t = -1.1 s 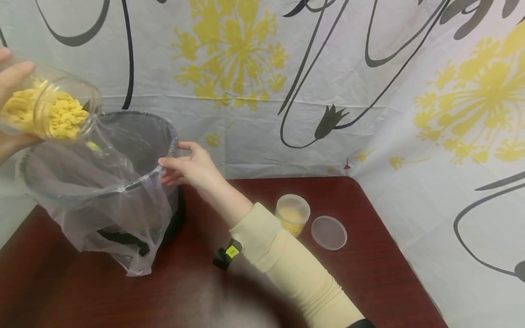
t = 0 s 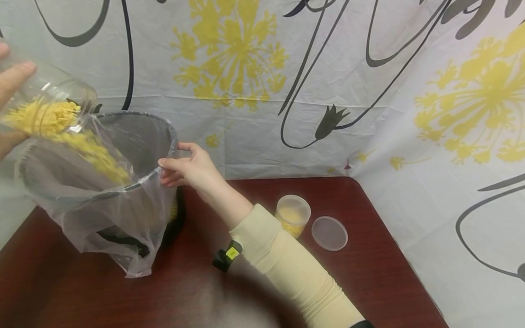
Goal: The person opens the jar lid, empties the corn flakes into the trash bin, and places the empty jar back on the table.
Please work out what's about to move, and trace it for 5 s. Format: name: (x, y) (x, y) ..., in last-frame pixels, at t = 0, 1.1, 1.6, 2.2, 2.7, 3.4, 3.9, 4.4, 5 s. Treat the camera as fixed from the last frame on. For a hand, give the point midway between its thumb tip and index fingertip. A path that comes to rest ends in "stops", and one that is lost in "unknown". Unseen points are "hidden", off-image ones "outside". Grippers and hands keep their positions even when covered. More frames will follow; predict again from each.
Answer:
large clear plastic jar: hidden hidden hidden (47, 89) (49, 89) (52, 95) (57, 99) (60, 102) (62, 107)

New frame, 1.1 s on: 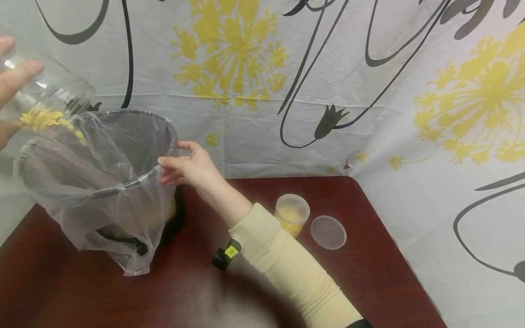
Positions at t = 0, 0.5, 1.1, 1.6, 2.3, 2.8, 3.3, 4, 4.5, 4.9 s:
large clear plastic jar: hidden hidden (47, 86) (48, 86) (52, 92) (57, 96) (60, 99) (62, 104) (63, 108) (55, 117)

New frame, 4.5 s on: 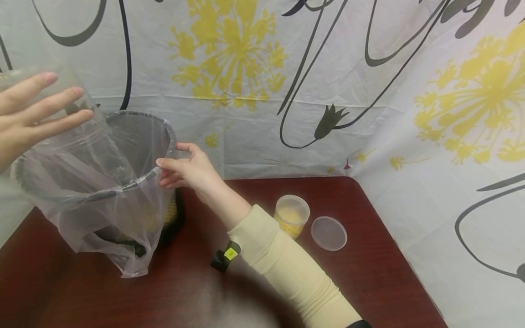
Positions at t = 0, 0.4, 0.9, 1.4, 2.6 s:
large clear plastic jar: (59, 111) (51, 120) (46, 123) (55, 123) (47, 122)
left hand: (58, 107) (52, 113) (54, 119) (59, 118) (51, 117)

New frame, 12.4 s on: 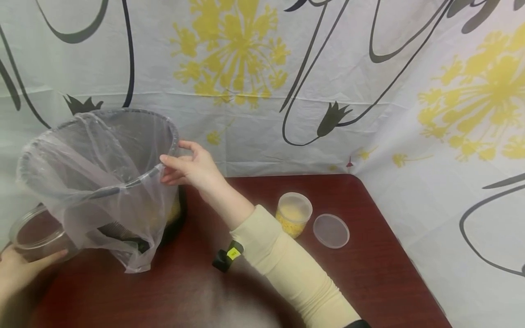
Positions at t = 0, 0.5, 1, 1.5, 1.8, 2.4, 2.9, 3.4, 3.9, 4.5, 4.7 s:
small translucent tub of corn flakes: (294, 213) (294, 213) (294, 213) (294, 213) (294, 213) (294, 213) (294, 213) (294, 213) (279, 216) (276, 216) (273, 216)
left hand: (57, 245) (63, 264) unknown
right hand: (172, 149) (180, 150) (199, 152) (232, 157) (253, 164) (281, 179) (290, 187) (294, 197) (292, 201) (290, 201) (288, 202)

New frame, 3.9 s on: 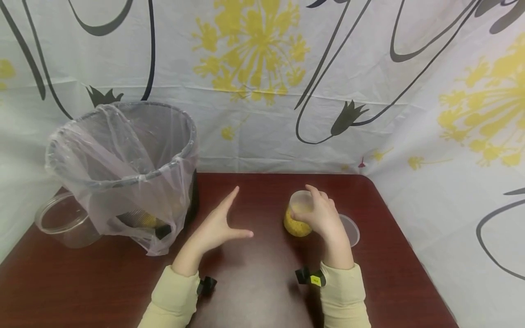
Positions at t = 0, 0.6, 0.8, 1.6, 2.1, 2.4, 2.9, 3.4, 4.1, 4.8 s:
small translucent tub of corn flakes: (300, 214) (297, 214) (294, 214) (282, 218) (275, 223) (272, 225) (274, 226) (273, 230) (264, 234) (255, 241)
right hand: (304, 199) (302, 200) (300, 200) (286, 205) (277, 210) (274, 213) (272, 215) (269, 220) (259, 228) (253, 236)

